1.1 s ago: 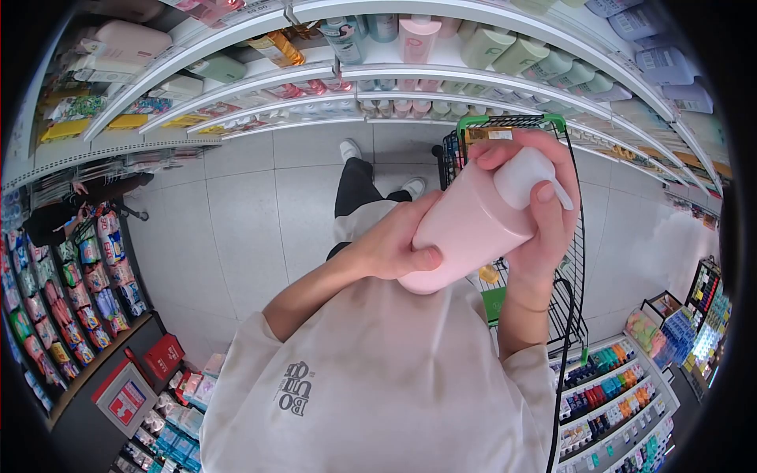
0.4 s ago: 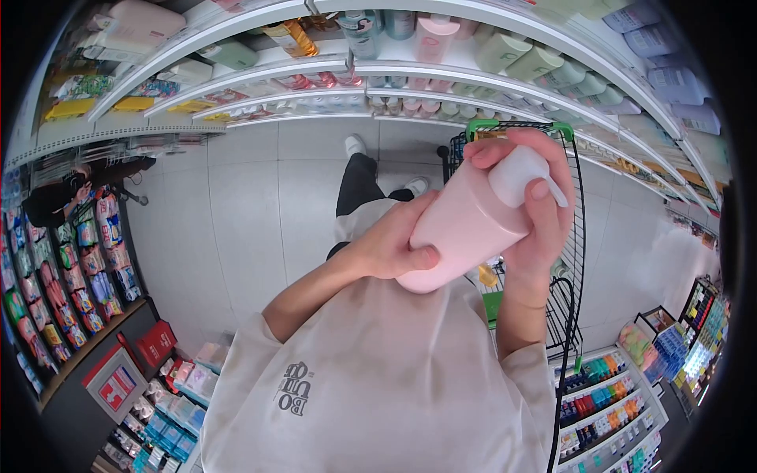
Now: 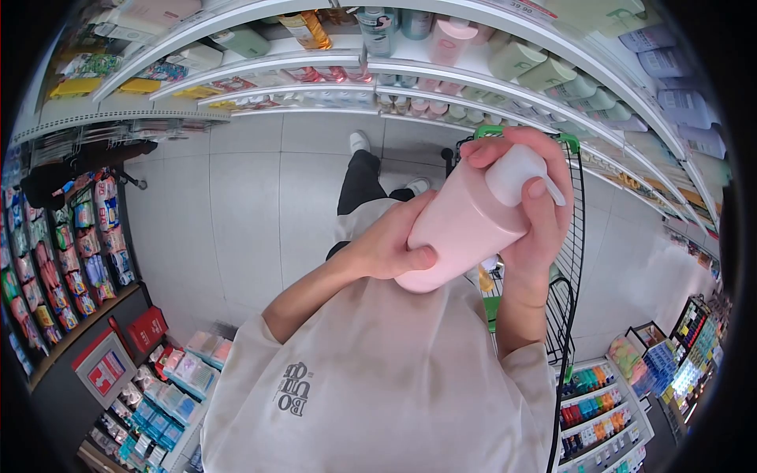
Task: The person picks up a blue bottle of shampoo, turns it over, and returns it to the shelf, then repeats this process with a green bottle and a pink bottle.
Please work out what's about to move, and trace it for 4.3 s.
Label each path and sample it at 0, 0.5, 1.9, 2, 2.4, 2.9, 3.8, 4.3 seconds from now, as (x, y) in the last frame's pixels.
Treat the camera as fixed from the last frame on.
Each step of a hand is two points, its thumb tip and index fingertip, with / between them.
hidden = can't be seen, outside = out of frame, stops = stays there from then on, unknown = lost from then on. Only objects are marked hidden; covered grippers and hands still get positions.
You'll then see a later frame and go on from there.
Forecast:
pink pump shampoo bottle: (466, 225) (467, 225) (472, 214) (472, 214) (479, 216) (468, 219) (472, 193) (452, 205)
left hand: (435, 262)/(449, 206) (435, 261)/(449, 207) (454, 242)/(459, 200) (455, 242)/(460, 199) (458, 241)/(463, 198) (433, 220)/(462, 215) (449, 217)/(460, 170) (419, 200)/(484, 215)

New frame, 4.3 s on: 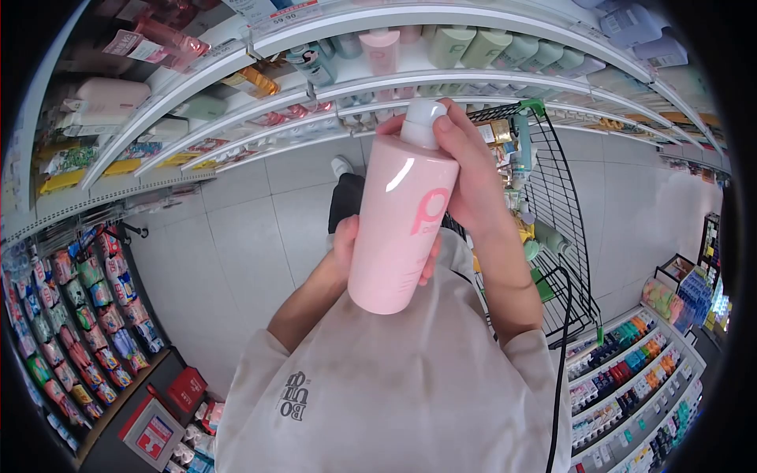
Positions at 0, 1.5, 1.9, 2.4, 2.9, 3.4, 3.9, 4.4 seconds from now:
pink pump shampoo bottle: (401, 213) (380, 222) (389, 214) (425, 87) (402, 44) (395, 46) stops
left hand: (358, 221)/(436, 213) (334, 204)/(432, 230) (339, 207)/(425, 229) (315, 136)/(321, 132) (269, 234)/(273, 233) (280, 234)/(283, 233) (287, 261)/(293, 256) (317, 239)/(320, 219)
right hand: (437, 116)/(404, 117) (434, 134)/(412, 117) (432, 160)/(399, 137) (428, 93)/(448, 78) (406, 46)/(425, 36) (400, 30)/(419, 20) (418, 36)/(431, 27) (430, 169)/(430, 166)

